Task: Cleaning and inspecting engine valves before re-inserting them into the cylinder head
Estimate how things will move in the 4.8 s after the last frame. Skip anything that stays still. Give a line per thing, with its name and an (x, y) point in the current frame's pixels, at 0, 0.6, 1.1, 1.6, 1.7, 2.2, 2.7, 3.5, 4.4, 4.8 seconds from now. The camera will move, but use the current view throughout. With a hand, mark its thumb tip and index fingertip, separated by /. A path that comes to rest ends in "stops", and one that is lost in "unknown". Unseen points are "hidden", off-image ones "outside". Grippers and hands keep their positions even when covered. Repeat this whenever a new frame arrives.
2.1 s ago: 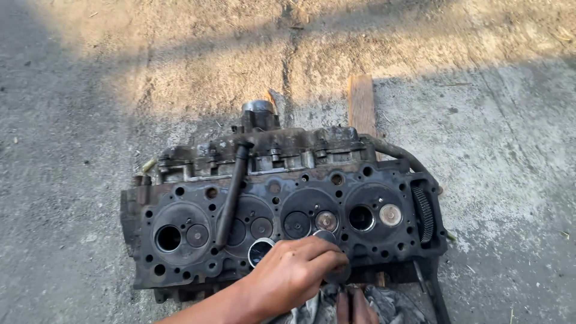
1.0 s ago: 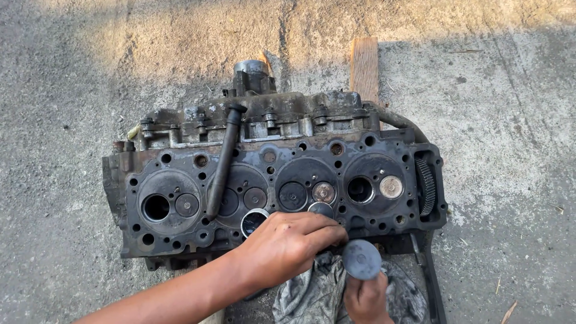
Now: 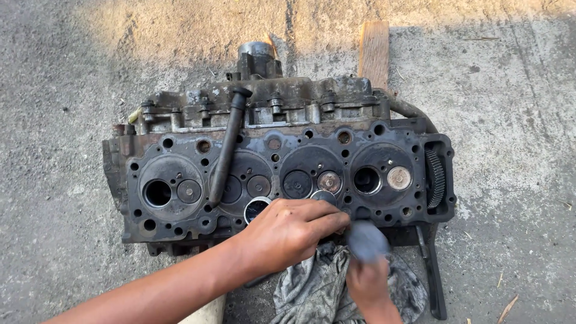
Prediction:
dark metal engine valve: (366, 243) (390, 241) (358, 223) (359, 228) (402, 257) (354, 228) (382, 226) (357, 207) (362, 214) (357, 221)
left hand: (316, 234)/(343, 219) (315, 228)/(341, 213) (317, 226)/(339, 214) (318, 227)/(338, 215) (317, 226)/(338, 214) (314, 225)/(336, 213) (312, 226)/(335, 213) (311, 223)/(336, 210) (314, 224)/(337, 210) (316, 224)/(338, 211)
right hand: (351, 247)/(351, 240) (367, 249)/(366, 243) (358, 242)/(361, 232) (364, 253)/(366, 243) (371, 258)/(370, 247) (358, 241)/(359, 234) (370, 235)/(370, 226) (373, 224)/(371, 213) (374, 224)/(372, 213) (369, 225)/(365, 211)

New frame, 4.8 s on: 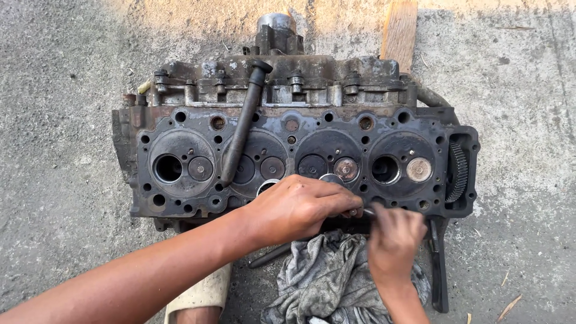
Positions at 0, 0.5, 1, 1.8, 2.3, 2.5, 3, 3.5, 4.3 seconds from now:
dark metal engine valve: (367, 212) (370, 221) (352, 225) (347, 223) (347, 227) (348, 225) (365, 222) (372, 223) (356, 226)
right hand: (379, 217)/(377, 203) (366, 230)/(370, 221) (356, 246)/(360, 234) (350, 242)/(354, 230) (352, 249)/(356, 236) (355, 248)/(357, 234) (362, 246)/(366, 230) (364, 247)/(368, 236) (355, 249)/(360, 237)

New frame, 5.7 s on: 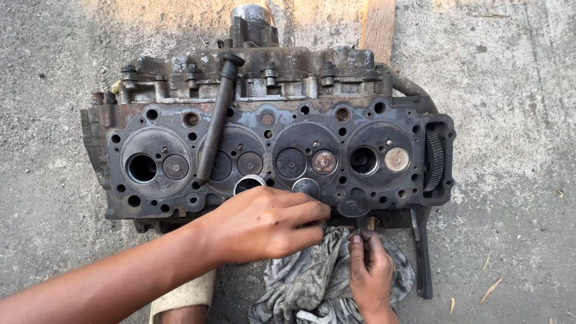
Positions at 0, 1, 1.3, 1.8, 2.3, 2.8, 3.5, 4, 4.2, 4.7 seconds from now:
dark metal engine valve: (353, 212) (330, 238) (327, 256) (326, 258) (328, 239) (327, 247) (331, 232) (335, 229) (350, 241) (355, 222)
left hand: (305, 230)/(307, 228) (337, 212)/(300, 226) (338, 217)/(302, 225) (337, 215)/(301, 226) (337, 217)/(301, 227) (334, 217)/(301, 227) (334, 220)/(300, 224) (331, 227)/(303, 221) (334, 228)/(304, 225) (353, 180)/(319, 185)
right hand: (356, 243)/(352, 243) (322, 257)/(325, 245) (319, 256)/(333, 233) (322, 265)/(320, 259) (321, 245)/(327, 227) (319, 250)/(334, 225) (328, 241)/(330, 242) (332, 239)/(336, 236) (340, 248)/(338, 238) (350, 241)/(351, 236)

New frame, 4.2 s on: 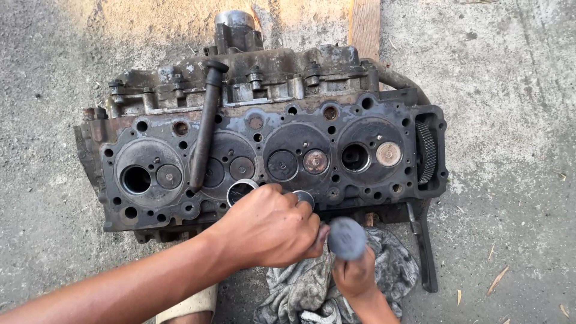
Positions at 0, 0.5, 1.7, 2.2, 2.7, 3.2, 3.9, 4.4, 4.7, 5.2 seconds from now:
dark metal engine valve: (347, 239) (350, 220) (352, 216) (350, 226) (347, 238) (335, 233) (342, 235) (348, 237) (335, 237) (343, 232)
left hand: (323, 228)/(293, 227) (336, 178)/(304, 186) (333, 200)/(309, 214) (341, 208)/(319, 213) (352, 202)/(315, 216) (352, 198)/(316, 210) (343, 201)/(324, 211) (339, 191)/(314, 212) (353, 196)/(316, 214) (343, 190)/(319, 205)
right hand: (337, 247)/(334, 237) (346, 239)/(347, 234) (343, 239)/(342, 241) (341, 246)/(341, 234) (333, 233)/(336, 216) (327, 239)/(328, 230) (318, 247)/(319, 227) (337, 253)/(336, 241) (328, 244)/(331, 234) (334, 232)/(333, 219)

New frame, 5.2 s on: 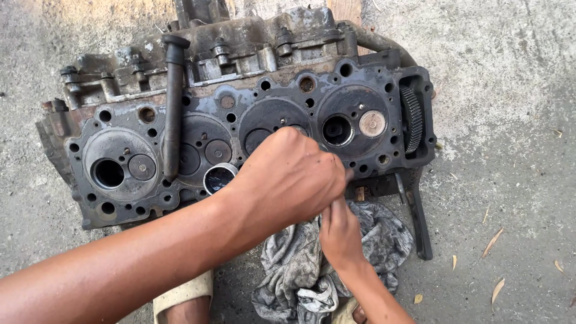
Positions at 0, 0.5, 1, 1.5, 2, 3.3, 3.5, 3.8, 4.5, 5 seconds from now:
dark metal engine valve: (334, 210) (342, 205) (336, 203) (328, 195) (346, 188) (339, 194) (346, 208) (346, 220) (326, 191) (333, 211)
left hand: (326, 166)/(301, 184) (321, 167)/(299, 182) (315, 167)/(296, 182) (323, 163)/(297, 176) (265, 169)/(260, 170) (291, 217)/(296, 199) (291, 216)/(294, 201) (293, 215)/(297, 197) (294, 215)/(300, 195) (294, 214)/(295, 198)
right hand: (326, 210)/(323, 198) (329, 211)/(329, 205) (332, 213)/(332, 207) (326, 206)/(327, 201) (339, 213)/(333, 213) (338, 220)/(335, 220) (344, 216)/(343, 213) (348, 219)/(349, 211) (343, 208)/(342, 196) (345, 210)/(343, 199)

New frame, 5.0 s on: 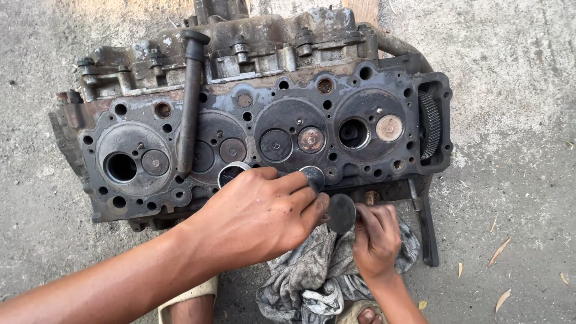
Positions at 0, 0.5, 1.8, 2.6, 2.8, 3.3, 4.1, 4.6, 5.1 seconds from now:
dark metal engine valve: (342, 213) (335, 198) (358, 192) (333, 188) (352, 231) (343, 209) (336, 170) (370, 177) (353, 177)
left hand: (309, 214)/(311, 198) (311, 214)/(315, 194) (319, 200)/(320, 185) (320, 203)/(325, 194) (321, 203)/(325, 194) (319, 199)/(323, 187) (322, 198)/(316, 193) (322, 205)/(326, 194) (320, 207)/(325, 196)
right hand: (354, 212)/(353, 202) (358, 207)/(354, 196) (359, 216)/(363, 203) (331, 219)/(331, 209) (340, 227)/(340, 207) (342, 221)/(342, 206) (346, 198)/(347, 187) (364, 193)/(364, 183) (366, 191)/(365, 184)

